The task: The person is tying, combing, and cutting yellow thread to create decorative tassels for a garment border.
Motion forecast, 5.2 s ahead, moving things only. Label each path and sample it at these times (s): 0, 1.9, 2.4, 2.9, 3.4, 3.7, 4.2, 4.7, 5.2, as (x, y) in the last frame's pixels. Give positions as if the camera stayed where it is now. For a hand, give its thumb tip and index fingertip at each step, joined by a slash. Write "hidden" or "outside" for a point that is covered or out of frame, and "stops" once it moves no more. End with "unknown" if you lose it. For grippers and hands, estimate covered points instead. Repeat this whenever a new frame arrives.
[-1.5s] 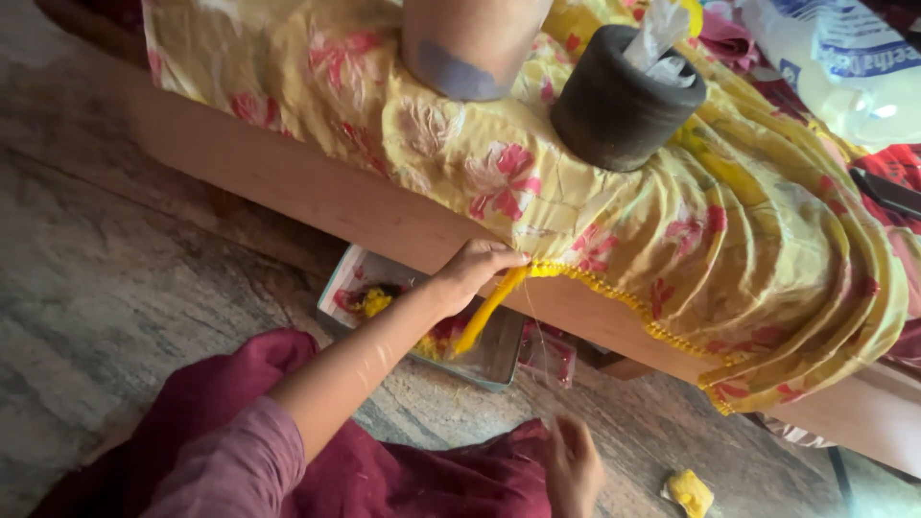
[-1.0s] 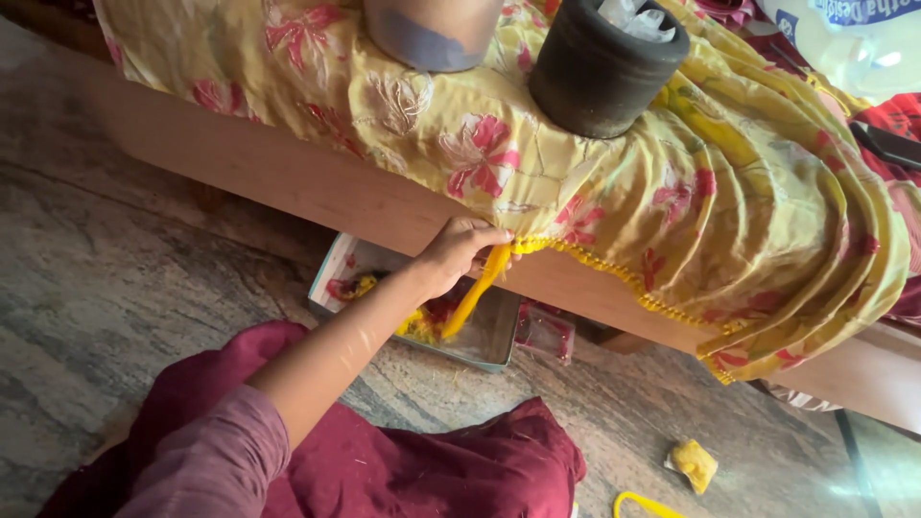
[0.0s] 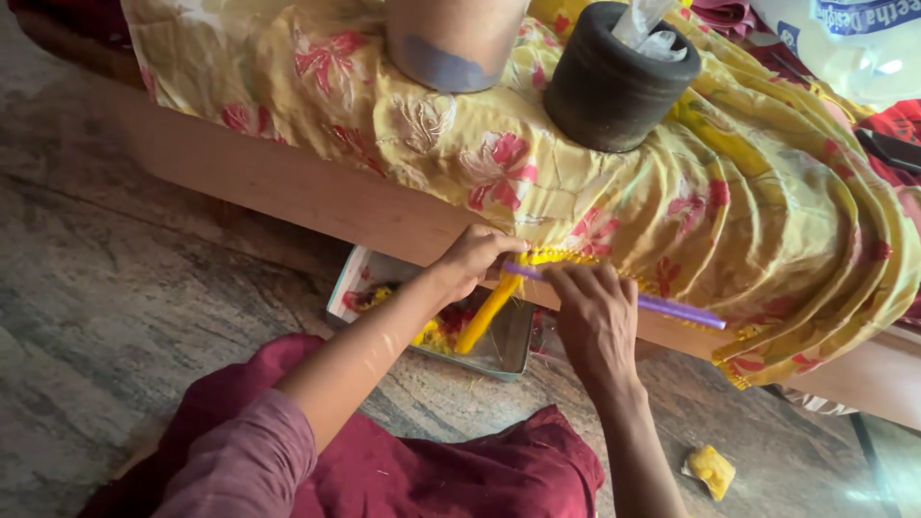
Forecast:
yellow thread bundle: (488, 309) (480, 315) (484, 318) (483, 322) (479, 323) (477, 322) (489, 308) (485, 315) (483, 332)
purple comb: (633, 299) (428, 489) (428, 489) (428, 489) (428, 489) (428, 489) (428, 489) (428, 489) hidden
left hand: (524, 243)/(524, 255) (524, 264)/(529, 265) (525, 264)/(529, 267) (521, 270)/(527, 274) (516, 266)/(522, 268) (521, 267)/(523, 268) (523, 247)/(523, 263) (529, 256)/(528, 267) (522, 279)/(516, 272)
right hand: (565, 291)/(550, 266) (525, 457)/(517, 446) unknown

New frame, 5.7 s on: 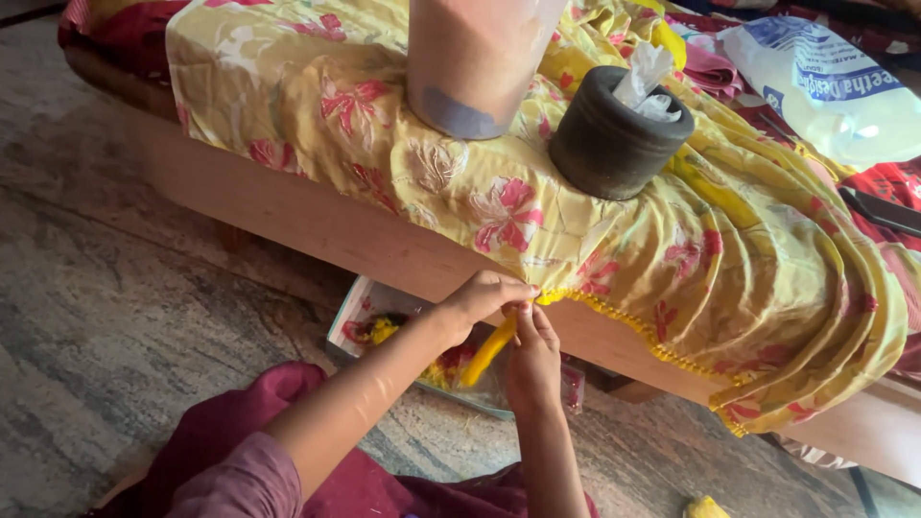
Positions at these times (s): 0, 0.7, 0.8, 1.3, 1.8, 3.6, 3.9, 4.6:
yellow thread bundle: (492, 345) (482, 355) (477, 360) (474, 378) (474, 369) (479, 361) (475, 362) (470, 361)
thin golden tying thread: hidden hidden hidden hidden hidden (546, 329) (542, 348) hidden
left hand: (534, 289)/(529, 306) (528, 296)/(526, 297) (528, 296)/(526, 298) (519, 297)/(510, 301) (519, 298)/(508, 298) (521, 292)/(519, 290) stops
right hand: (528, 307)/(512, 299) (556, 324)/(562, 305) (566, 301)/(569, 285) (478, 187)/(466, 181) (468, 195)/(464, 187) unknown

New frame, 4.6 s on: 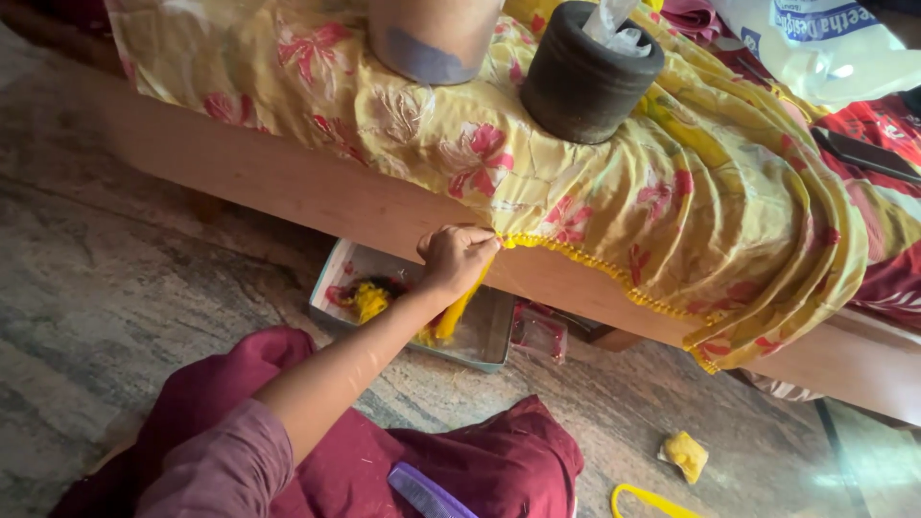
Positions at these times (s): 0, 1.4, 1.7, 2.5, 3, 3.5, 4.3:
yellow thread bundle: (455, 311) (446, 314) (482, 245) (444, 321) (440, 325) (470, 253) (469, 252)
thin golden tying thread: hidden (517, 272) (515, 268) (495, 237) (496, 240) (498, 260) (494, 243)
right hand: (676, 415)/(679, 409) (534, 234)/(528, 238) (481, 207)/(485, 210) (492, 244)/(490, 239) (513, 250)/(508, 242) (481, 206)/(478, 191) (516, 250)/(507, 245)

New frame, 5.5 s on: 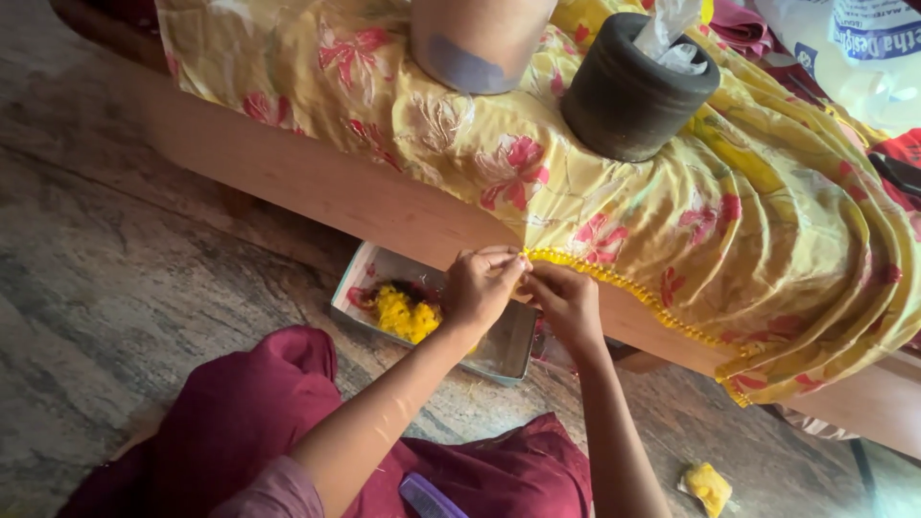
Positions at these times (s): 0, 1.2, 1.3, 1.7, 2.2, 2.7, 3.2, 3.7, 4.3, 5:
yellow thread bundle: hidden (494, 320) (491, 324) (474, 334) (478, 344) (477, 335) (487, 323) (484, 327) (483, 348) (514, 312)
thin golden tying thread: (528, 270) (547, 267) (540, 271) (547, 268) (526, 272) (548, 282) (560, 271) (539, 265) (546, 262) (556, 259)
left hand: (521, 260)/(526, 263) (530, 260)/(531, 268) (532, 260)/(529, 272) (532, 263)/(526, 269) (532, 277)/(530, 261) (534, 260)/(532, 264) (533, 262)/(532, 269) (533, 262)/(529, 269) (543, 280)/(544, 265) (552, 257)/(548, 251)
right hand: (527, 277)/(523, 267) (565, 266)/(559, 258) (549, 281)/(546, 270) (561, 278)/(558, 280) (525, 286)/(523, 284) (566, 266)/(570, 250) (576, 286)/(582, 274) (547, 262)/(537, 258) (557, 257)/(549, 255) (559, 268)/(560, 264)

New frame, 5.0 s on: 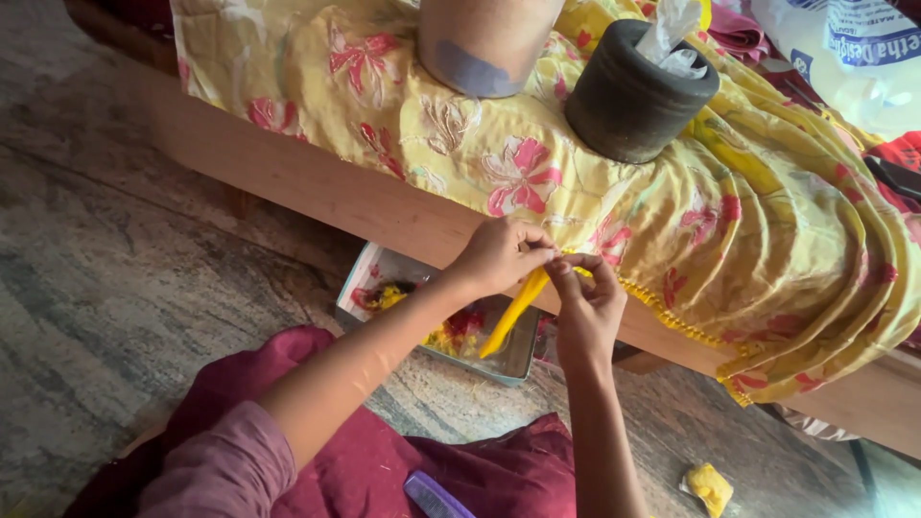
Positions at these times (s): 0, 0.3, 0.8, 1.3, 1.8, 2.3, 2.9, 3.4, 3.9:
yellow thread bundle: (515, 309) (515, 308) (512, 303) (507, 302) (504, 305) (522, 297) (509, 296) (528, 294) (514, 301)
thin golden tying thread: (557, 256) (548, 248) (540, 228) (540, 243) (617, 369) (563, 234) (560, 236) (562, 233) (536, 329)
left hand: (553, 253)/(549, 248) (544, 244)/(537, 244) (538, 242)/(537, 238) (534, 233)/(527, 238) (552, 249)/(547, 246) (560, 232)/(558, 228) (551, 230)/(547, 227) (550, 221)/(543, 223) (568, 213)/(558, 243)
right hand: (560, 265)/(561, 261) (552, 259)/(556, 246) (541, 259)/(554, 248) (557, 257)/(558, 255) (567, 261)/(566, 259) (573, 237)/(582, 236) (571, 245)/(567, 240) (592, 241)/(594, 237) (570, 235)/(573, 228)

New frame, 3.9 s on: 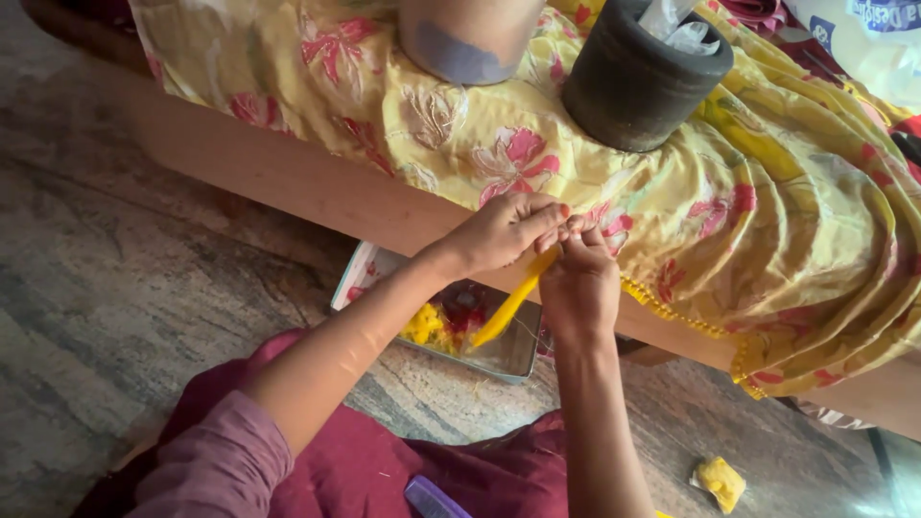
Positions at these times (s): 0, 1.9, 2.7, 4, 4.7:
yellow thread bundle: (512, 302) (496, 293) (496, 306) (512, 294) (503, 312)
black-handled scissors: hidden (540, 505) (575, 367) (598, 399) (667, 362)
thin golden tying thread: (535, 331) (544, 294) hidden hidden hidden
left hand: (565, 210)/(556, 241) (513, 244)/(506, 244) (512, 242)/(515, 248) (541, 242)/(541, 244) (542, 261)/(549, 272)
right hand: (569, 232)/(572, 225) outside (600, 412)/(579, 428) (600, 444)/(599, 451) (661, 417)/(708, 424)

